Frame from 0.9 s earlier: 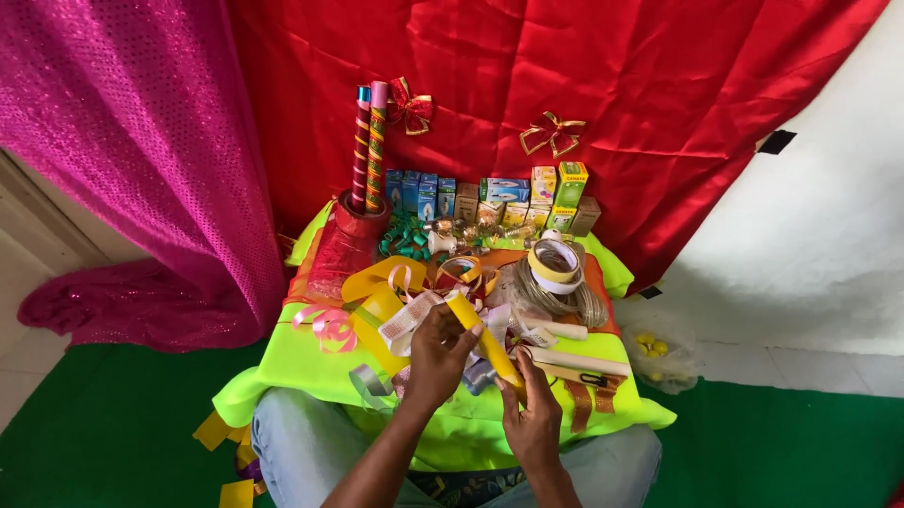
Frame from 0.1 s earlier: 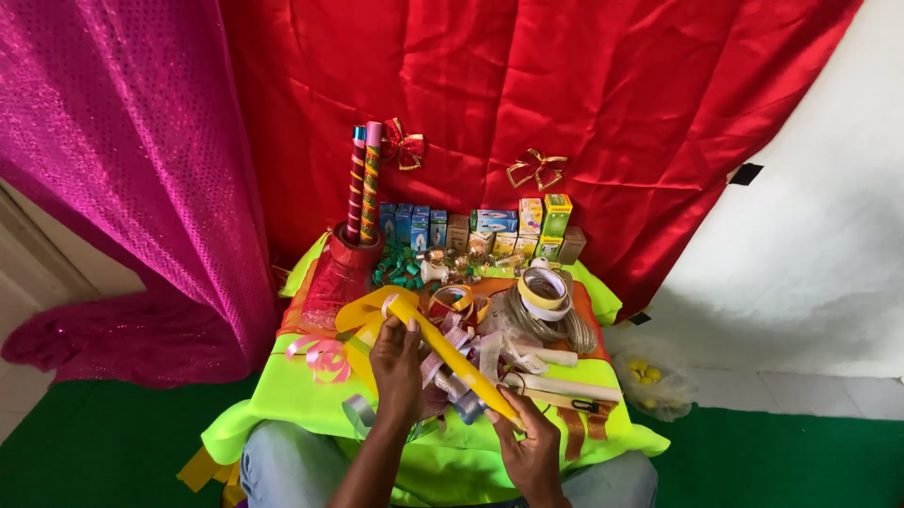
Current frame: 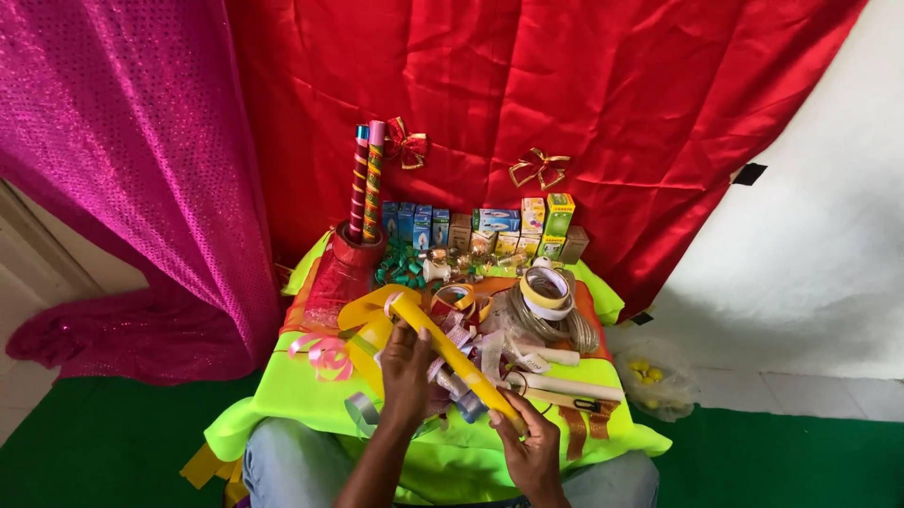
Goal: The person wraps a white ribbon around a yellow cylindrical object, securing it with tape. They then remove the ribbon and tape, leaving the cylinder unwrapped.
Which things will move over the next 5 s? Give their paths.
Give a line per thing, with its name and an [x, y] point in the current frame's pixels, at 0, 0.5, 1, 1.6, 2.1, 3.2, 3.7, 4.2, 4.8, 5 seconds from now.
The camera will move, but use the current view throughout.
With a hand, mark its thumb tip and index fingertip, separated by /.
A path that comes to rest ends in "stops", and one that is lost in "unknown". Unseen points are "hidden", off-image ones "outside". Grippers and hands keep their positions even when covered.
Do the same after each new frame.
yellow cylinder: [455, 360] [430, 363] [412, 359] [457, 364] [478, 374] [489, 396] [492, 398] [499, 395] [512, 394] [511, 396]
wide yellow paper strip: [364, 325] [364, 325] [364, 325] [364, 325] [364, 325] [364, 325] [375, 315] [374, 286] [369, 290] [359, 286]
left hand: [427, 332]/[430, 325] [418, 352]/[422, 342] [394, 348]/[393, 338] [468, 340]/[472, 360] [483, 350]/[492, 364] [370, 301]/[353, 282] [377, 303]/[369, 290] [362, 260]/[353, 274] [360, 266]/[352, 266] [371, 280]/[358, 266]
right hand: [493, 414]/[497, 389] [484, 424]/[477, 398] [488, 425]/[492, 389] [466, 429]/[465, 408] [474, 425]/[471, 398] [482, 428]/[476, 407] [485, 429]/[480, 411] [491, 425]/[485, 406] [502, 423]/[494, 406] [500, 424]/[494, 407]

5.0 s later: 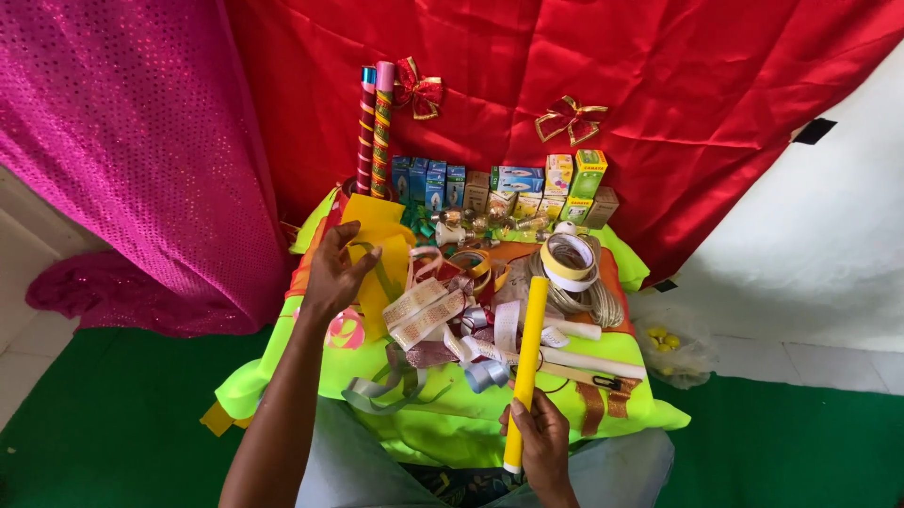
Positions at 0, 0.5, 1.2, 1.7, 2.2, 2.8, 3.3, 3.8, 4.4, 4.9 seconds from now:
yellow cylinder: [527, 373] [528, 371] [465, 394] [385, 387] [400, 391] [409, 387] [403, 380] [406, 352] [391, 304] [376, 300]
white ribbon bunch: [424, 313] [424, 313] [424, 313] [395, 321] [448, 292] [528, 289] [536, 295] stops
sheer gray-green ribbon: [383, 385] [384, 391] [355, 392] [355, 392] [355, 392] [355, 392] [355, 392] [355, 392] [369, 399] [402, 356]
maroon satin ribbon: [431, 351] [431, 351] [431, 351] [431, 351] [431, 351] [431, 351] [439, 325] [447, 326] [436, 311] [444, 301]
left hand: [378, 247]/[364, 231] [371, 304]/[364, 281] [478, 400]/[476, 390] [389, 382]/[389, 370] [406, 390]/[405, 376] [408, 383]/[415, 371] [406, 376]/[412, 367] [414, 353]/[421, 343] [390, 307]/[399, 293] [378, 306]/[388, 285]
right hand: [515, 402]/[509, 383] [517, 402]/[510, 381] [462, 429]/[457, 421] [415, 362]/[404, 302] [468, 277]/[454, 268] [535, 285]/[545, 261] [467, 317]/[449, 289] [462, 303]/[465, 303] [445, 325]/[446, 318] [414, 368]/[416, 364]

